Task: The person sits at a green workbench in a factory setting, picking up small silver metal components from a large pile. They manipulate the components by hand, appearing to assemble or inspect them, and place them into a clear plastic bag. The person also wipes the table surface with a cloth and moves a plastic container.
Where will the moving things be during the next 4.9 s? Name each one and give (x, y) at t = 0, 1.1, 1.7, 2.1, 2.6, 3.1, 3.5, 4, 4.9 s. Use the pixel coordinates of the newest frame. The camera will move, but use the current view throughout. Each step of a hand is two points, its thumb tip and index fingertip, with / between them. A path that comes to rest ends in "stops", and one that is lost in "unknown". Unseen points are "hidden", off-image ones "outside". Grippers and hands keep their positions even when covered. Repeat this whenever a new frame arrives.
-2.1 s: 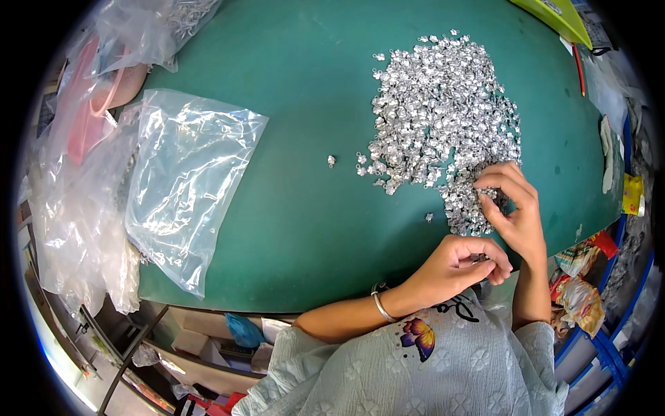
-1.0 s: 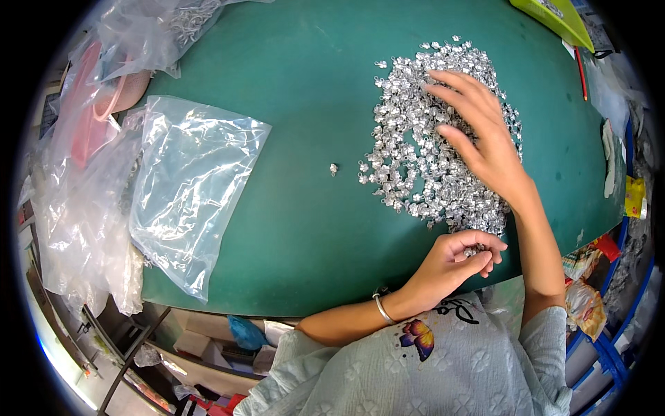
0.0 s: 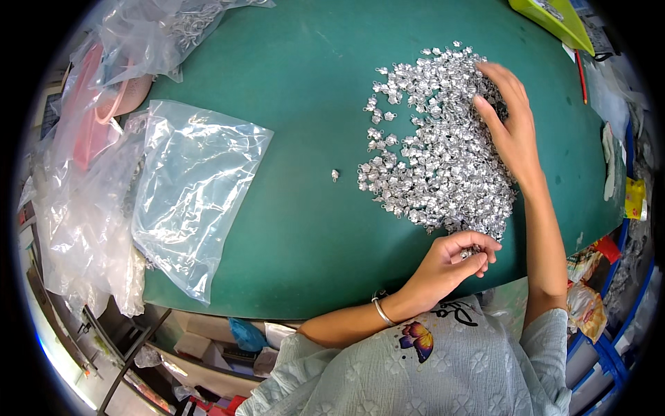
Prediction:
pile of silver metal charms: (447, 146) (434, 155) (432, 157) (442, 147) (442, 147) (442, 147) (439, 154) (446, 152) (445, 154)
small bunch of silver charms: (469, 253) (466, 248) (460, 239) (449, 237) (470, 285) (467, 274) (464, 266) hidden hidden
silver metal charm: hidden hidden (459, 114) (473, 227) (500, 279) (501, 275) hidden hidden hidden
left hand: (487, 258)/(497, 250) (481, 255)/(489, 247) (471, 245)/(482, 233) (464, 242)/(468, 215) (488, 286)/(502, 267) (491, 281)/(505, 267) (478, 267)/(486, 258) (462, 245)/(474, 235) (465, 247)/(476, 231)
right hand: (478, 98)/(482, 72) (482, 164)/(480, 153) (467, 117)/(469, 114) (478, 227)/(478, 226) (508, 277)/(505, 276) (511, 270)/(508, 265) (505, 178)/(508, 165) (493, 220)/(491, 206) (504, 166)/(506, 142)

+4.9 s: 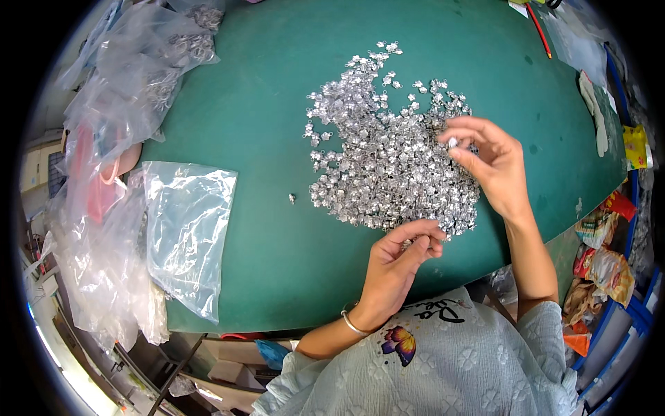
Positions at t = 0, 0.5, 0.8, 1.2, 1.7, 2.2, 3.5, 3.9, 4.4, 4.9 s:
silver metal charm: (453, 142) (447, 255) (447, 309) (414, 359) (311, 344) (257, 333) (262, 373) (284, 380) (443, 315) hidden
left hand: (426, 241)/(436, 223) (434, 265)/(442, 248) (432, 317)/(445, 305) (406, 368)/(417, 352) (310, 348)/(319, 349) (260, 333)/(266, 327) (262, 371)/(270, 364) (286, 378)/(292, 369) (363, 348)/(372, 339) (400, 306)/(407, 291)
right hand: (451, 151)/(447, 126) (454, 260)/(447, 239) (454, 306)/(444, 304) (420, 356)/(403, 357) (315, 342)/(299, 339) (257, 339)/(252, 334) (263, 382)/(260, 374) (290, 388)/(285, 386) (427, 316)/(424, 312) (573, 117)/(572, 112)

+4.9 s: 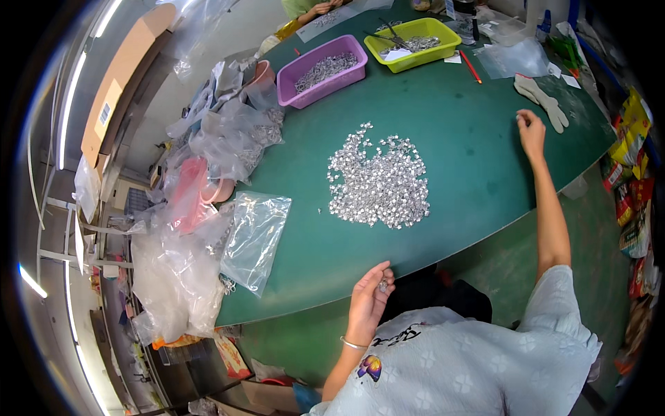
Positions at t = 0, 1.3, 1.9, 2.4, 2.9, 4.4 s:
small bunch of silver charms: (383, 286) (378, 270) (372, 266) (368, 262) (379, 257) (392, 262)
silver metal charm: hidden hidden hidden (422, 198) (402, 244) (394, 254)
left hand: (382, 273)/(389, 265) (379, 257)/(387, 249) (404, 267)/(412, 262) (380, 252)/(383, 243) (398, 255)/(395, 242) (391, 254)/(401, 240)
right hand: (520, 116)/(519, 113) (402, 231)/(392, 221) (419, 204)/(415, 198) (427, 197)/(424, 193) (404, 245)/(401, 238) (429, 195)/(426, 189)

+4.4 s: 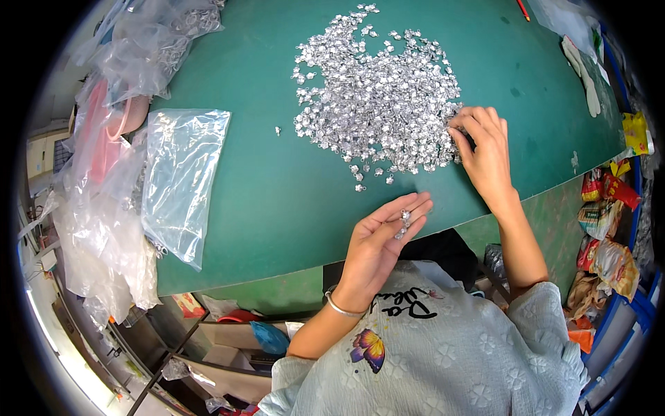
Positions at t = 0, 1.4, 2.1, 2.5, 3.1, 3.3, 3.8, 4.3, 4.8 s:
small bunch of silver charms: (402, 229) (422, 232) hidden hidden hidden hidden hidden hidden hidden
silver metal charm: (405, 215) (441, 208) hidden hidden hidden hidden hidden hidden (596, 393)
left hand: (403, 217)/(416, 194) (405, 207)/(442, 178) unknown
right hand: (456, 132)/(455, 123) (463, 227)/(465, 209) unknown

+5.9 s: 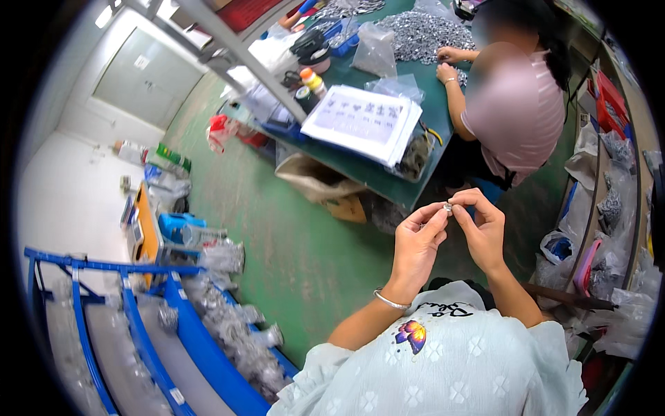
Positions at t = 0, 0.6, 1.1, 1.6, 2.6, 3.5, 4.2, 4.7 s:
silver metal charm: (448, 208) (423, 111) (430, 107) (435, 114) (420, 105) hidden hidden hidden
silver metal charm: hidden hidden hidden hidden (405, 108) (412, 99) (421, 96) (421, 95)
left hand: (442, 213)/(445, 204) (418, 112)/(420, 113) (414, 110)/(416, 112) (407, 122)/(408, 125) (401, 110)/(407, 104) (406, 98)/(416, 96) (414, 98)/(421, 96) (420, 101)/(421, 95)
right hand: (455, 209)/(453, 204) (428, 111)/(424, 112) (433, 107)/(430, 109) (435, 113)/(433, 115) (427, 110)/(425, 105) (422, 108)/(417, 95) (426, 98)/(425, 89) (427, 96)/(424, 87)

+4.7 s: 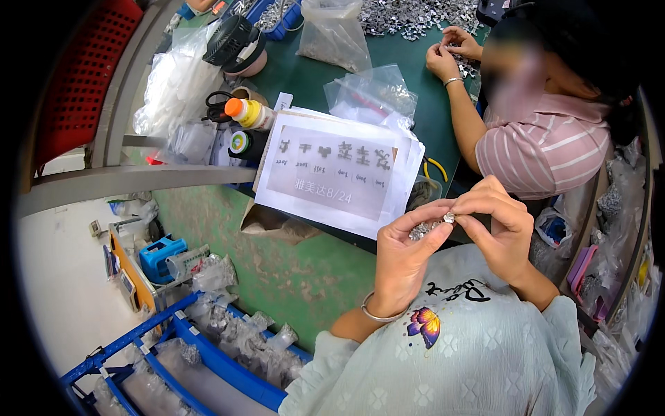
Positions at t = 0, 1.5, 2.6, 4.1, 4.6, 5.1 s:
small bunch of silver charms: (421, 231) (425, 208) (432, 191) (438, 195) (435, 191) (430, 194)
silver metal charm: (449, 217) (448, 197) (454, 183) (456, 187) (453, 183) (448, 186)
left hand: (446, 228)/(447, 207) (446, 205)/(446, 190) (452, 191)/(453, 176) (453, 194)/(455, 187) (450, 188)/(452, 183) (445, 191)/(448, 185)
right hand: (460, 219)/(459, 209) (457, 200)/(455, 189) unknown

